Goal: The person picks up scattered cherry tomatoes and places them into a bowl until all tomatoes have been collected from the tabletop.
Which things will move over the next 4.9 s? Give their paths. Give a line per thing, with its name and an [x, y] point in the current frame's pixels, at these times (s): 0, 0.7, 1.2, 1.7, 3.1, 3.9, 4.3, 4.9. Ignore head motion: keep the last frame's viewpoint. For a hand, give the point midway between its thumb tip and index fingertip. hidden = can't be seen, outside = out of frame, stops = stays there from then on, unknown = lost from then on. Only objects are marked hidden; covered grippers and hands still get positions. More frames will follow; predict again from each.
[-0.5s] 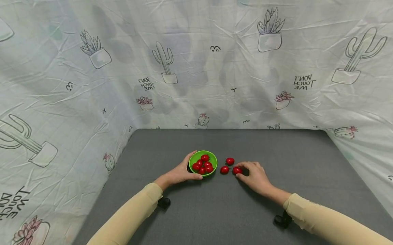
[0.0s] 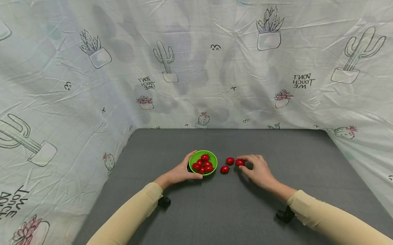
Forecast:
red cherry tomato: [240, 163] [235, 151] [228, 145] [220, 145] [210, 152] [206, 157] [204, 159] [202, 166]
right hand: [238, 164] [234, 151] [227, 146] [218, 145] [208, 152] [204, 157] stops

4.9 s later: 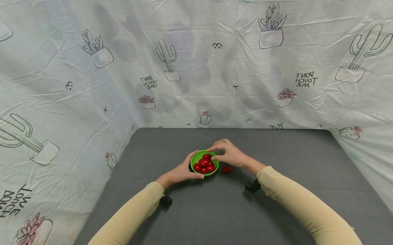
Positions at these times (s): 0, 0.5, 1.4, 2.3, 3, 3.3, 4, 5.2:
right hand: [208, 156] [215, 150] [227, 150] [230, 157] [229, 161] [230, 162] [230, 161] [229, 156]

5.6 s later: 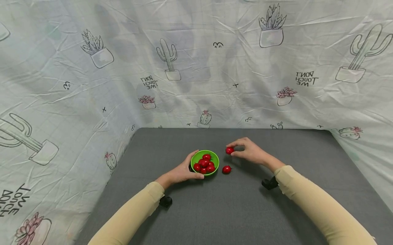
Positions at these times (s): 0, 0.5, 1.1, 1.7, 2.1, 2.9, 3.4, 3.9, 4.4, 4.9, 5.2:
red cherry tomato: [230, 150] [224, 149] [217, 150] [214, 152] [213, 153] [213, 160] stops
right hand: [228, 151] [221, 150] [215, 152] [211, 154] [211, 154] [211, 152] [213, 152] [220, 152] [225, 157] [227, 162] [226, 164]

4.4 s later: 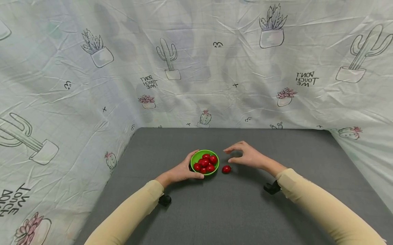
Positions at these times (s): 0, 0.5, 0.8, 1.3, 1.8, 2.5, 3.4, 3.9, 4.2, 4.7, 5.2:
red cherry tomato: [227, 169] [227, 169] [227, 169] [227, 169] [227, 169] [228, 171] [226, 155] [216, 150] [212, 150] [205, 155] [202, 160]
right hand: [225, 157] [227, 162] [226, 164] [225, 168] [225, 171] [226, 172] [224, 157] [214, 151] [210, 152] [203, 157] [200, 161]

